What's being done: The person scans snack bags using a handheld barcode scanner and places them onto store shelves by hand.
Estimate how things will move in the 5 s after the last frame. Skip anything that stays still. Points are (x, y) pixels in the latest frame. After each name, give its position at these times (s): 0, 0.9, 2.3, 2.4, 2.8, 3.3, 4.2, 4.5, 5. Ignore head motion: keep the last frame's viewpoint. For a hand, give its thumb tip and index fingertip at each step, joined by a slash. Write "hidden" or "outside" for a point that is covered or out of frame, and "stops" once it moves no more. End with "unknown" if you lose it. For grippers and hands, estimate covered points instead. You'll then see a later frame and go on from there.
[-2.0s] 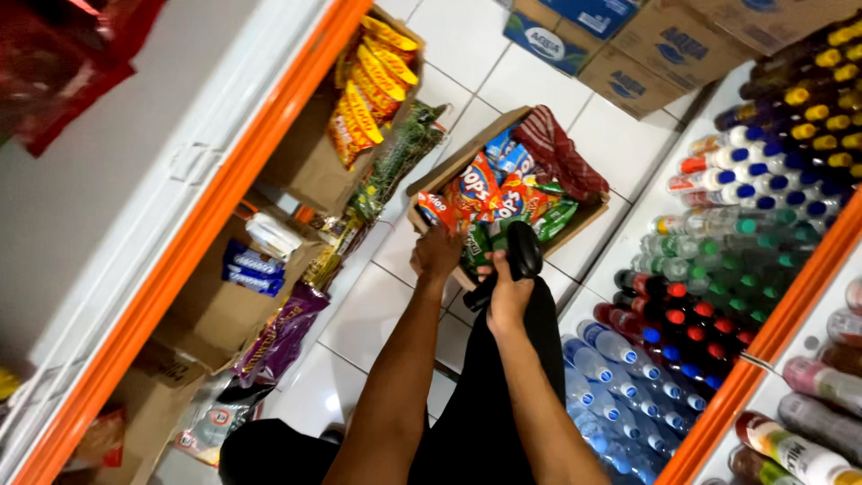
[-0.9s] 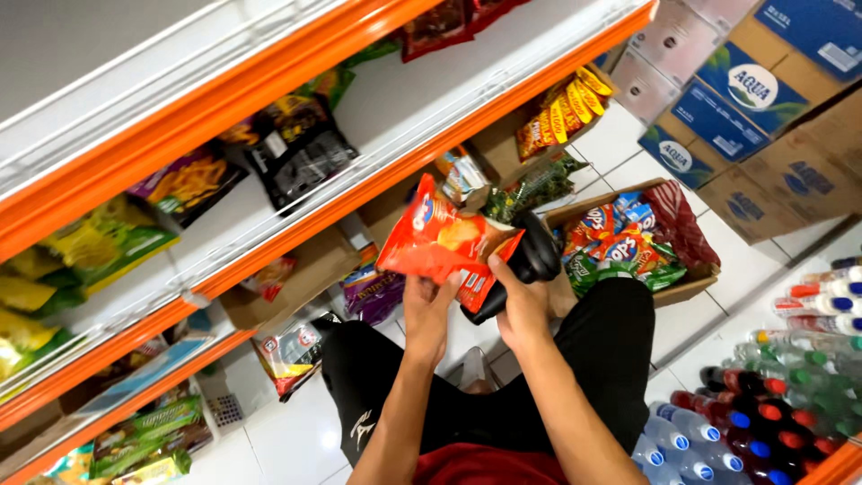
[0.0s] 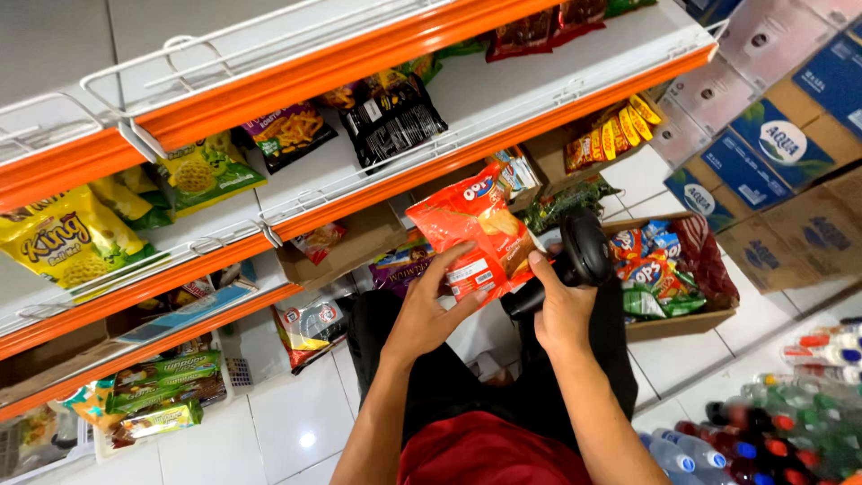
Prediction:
black handheld barcode scanner: (582, 251) (558, 221) (542, 183) (528, 190) (551, 165) (554, 149) (170, 239) (127, 249) (116, 248)
red Oops cassava chips bag: (474, 236) (439, 204) (463, 182) (451, 167) (450, 134) (449, 136) (119, 234) (106, 257) (96, 261)
left hand: (484, 295)/(471, 245) (462, 263)/(445, 214) (442, 241)/(430, 184) (457, 238)/(421, 168) (438, 171)/(433, 146) (437, 160)/(421, 135) (53, 282)/(62, 266) (22, 313)/(50, 301) outside
right hand: (533, 259)/(559, 244) (530, 238)/(529, 234) (486, 212)/(502, 176) (475, 219)/(498, 181) (513, 185)/(523, 156) (518, 183)/(522, 148) (198, 300)/(115, 215) (141, 313)/(87, 248) (128, 304)/(86, 255)

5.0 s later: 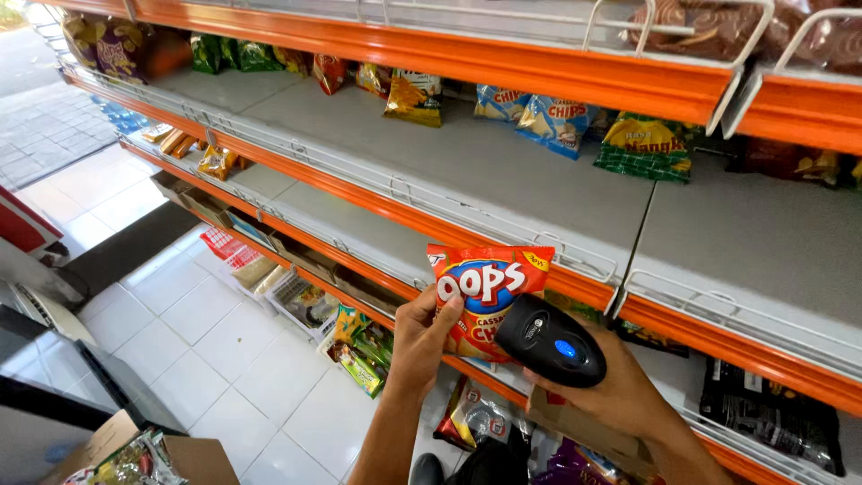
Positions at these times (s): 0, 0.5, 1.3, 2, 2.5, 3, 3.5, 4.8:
black handheld barcode scanner: (551, 341) (456, 254) (327, 80) (256, 88) (281, 96) (418, 273) outside outside
red Oops cassava chips bag: (485, 294) (408, 230) (316, 97) (257, 77) (272, 96) stops
left hand: (457, 299)/(470, 290) (368, 231)/(383, 219) (296, 151)/(270, 125) (295, 152)/(272, 126) (291, 146)/(272, 122) (393, 235)/(404, 213) outside outside
right hand: (527, 377)/(528, 324) (436, 291)/(438, 263) (306, 80)/(314, 76) (245, 106)/(247, 94) (287, 123)/(300, 105) (428, 304)/(436, 251) outside outside

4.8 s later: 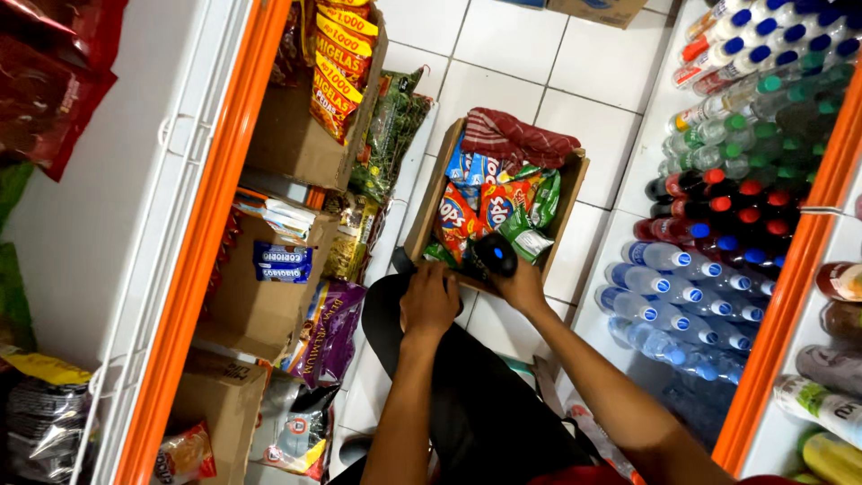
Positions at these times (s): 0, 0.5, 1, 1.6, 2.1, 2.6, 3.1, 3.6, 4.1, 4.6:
black handheld barcode scanner: (493, 255) (495, 213) (525, 230) (330, 394) outside outside outside outside outside outside
red Oops cassava chips bag: (502, 205) (505, 197) (418, 314) outside outside outside outside outside outside outside
left hand: (453, 277)/(443, 263) (450, 269)/(443, 258) (426, 309)/(410, 278) outside outside outside outside outside outside outside
right hand: (487, 270)/(497, 256) (481, 231)/(494, 223) (498, 261)/(504, 235) (339, 441)/(322, 406) outside outside outside outside outside outside

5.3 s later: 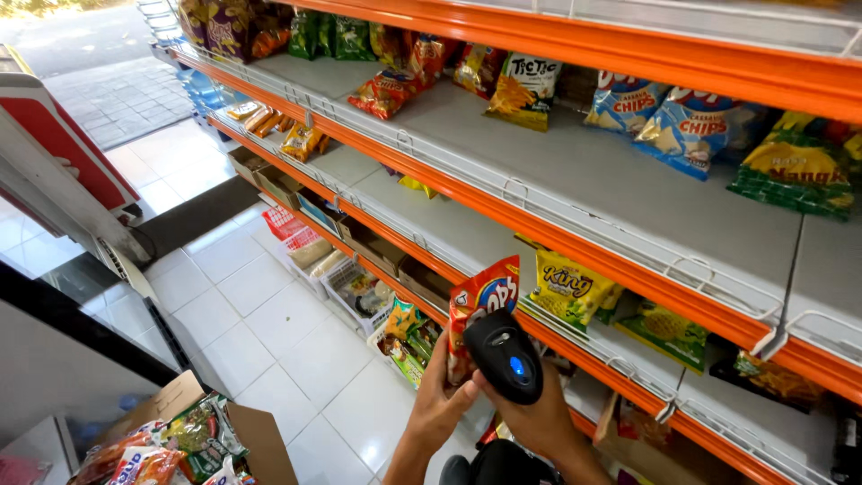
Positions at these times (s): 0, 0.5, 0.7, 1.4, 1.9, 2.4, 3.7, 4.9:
black handheld barcode scanner: (504, 356) (477, 261) (446, 203) (413, 57) (364, 63) (359, 68) outside outside
red Oops cassava chips bag: (482, 310) (422, 249) (410, 211) (383, 87) (347, 85) (344, 93) hidden hidden
left hand: (476, 380)/(465, 321) (405, 277)/(414, 275) (376, 229)/(390, 214) (387, 147)/(384, 128) (388, 147)/(383, 127) (385, 146)/(379, 127) (682, 459)/(698, 445) outside
right hand: (485, 373)/(493, 353) (458, 291)/(457, 266) (427, 235)/(429, 213) (398, 68)/(406, 65) (355, 80)/(359, 76) (352, 87)/(355, 79) outside outside

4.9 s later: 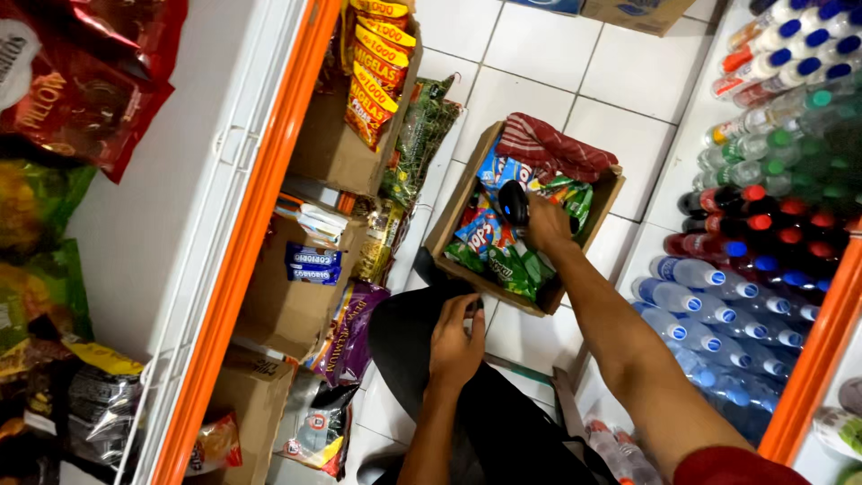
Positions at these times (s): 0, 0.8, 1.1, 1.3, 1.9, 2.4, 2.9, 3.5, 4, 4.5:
black handheld barcode scanner: (513, 203) (434, 354) (358, 477) outside outside outside outside outside outside outside
red Oops cassava chips bag: (478, 229) (387, 375) (357, 453) outside outside outside outside outside outside outside
left hand: (481, 313)/(477, 295) (393, 451)/(371, 428) outside outside outside outside outside outside outside outside
right hand: (530, 219)/(528, 201) (423, 404)/(415, 368) outside/(325, 484) outside outside outside outside outside outside outside

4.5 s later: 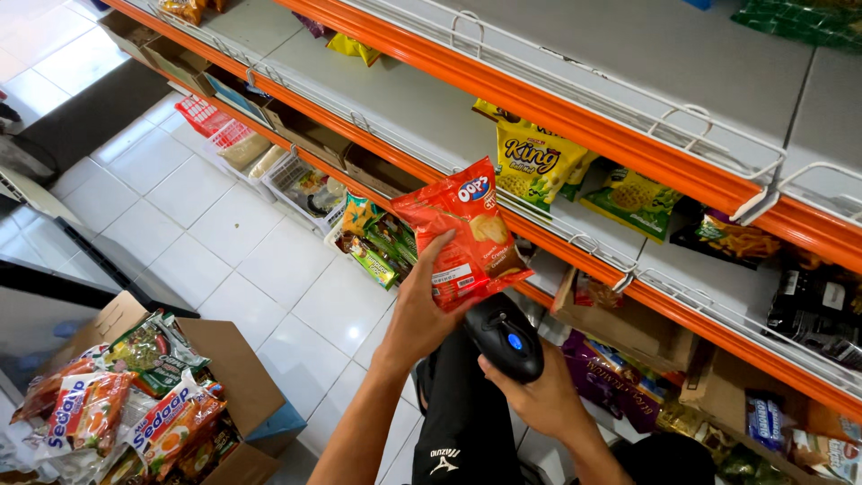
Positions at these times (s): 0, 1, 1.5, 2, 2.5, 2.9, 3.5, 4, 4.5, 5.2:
black handheld barcode scanner: (505, 337) (492, 326) (481, 323) (473, 328) (471, 329) (547, 278) (540, 291) (483, 279) (393, 144) outside
red Oops cassava chips bag: (461, 236) (451, 232) (439, 231) (426, 228) (426, 230) (465, 283) (460, 298) (395, 253) (332, 125) outside
left hand: (481, 301)/(449, 231) (460, 300)/(442, 229) (462, 294)/(430, 229) (451, 291)/(417, 227) (452, 291)/(418, 225) (463, 341)/(443, 283) (427, 285)/(429, 258) (422, 297)/(403, 261) (327, 179)/(332, 148) outside
right hand: (483, 364)/(493, 349) (469, 349)/(480, 334) (458, 344)/(470, 325) (452, 351)/(464, 333) (450, 354)/(462, 332) (503, 314)/(522, 273) (492, 324)/(508, 282) (451, 304)/(454, 285) (382, 196)/(373, 133) outside

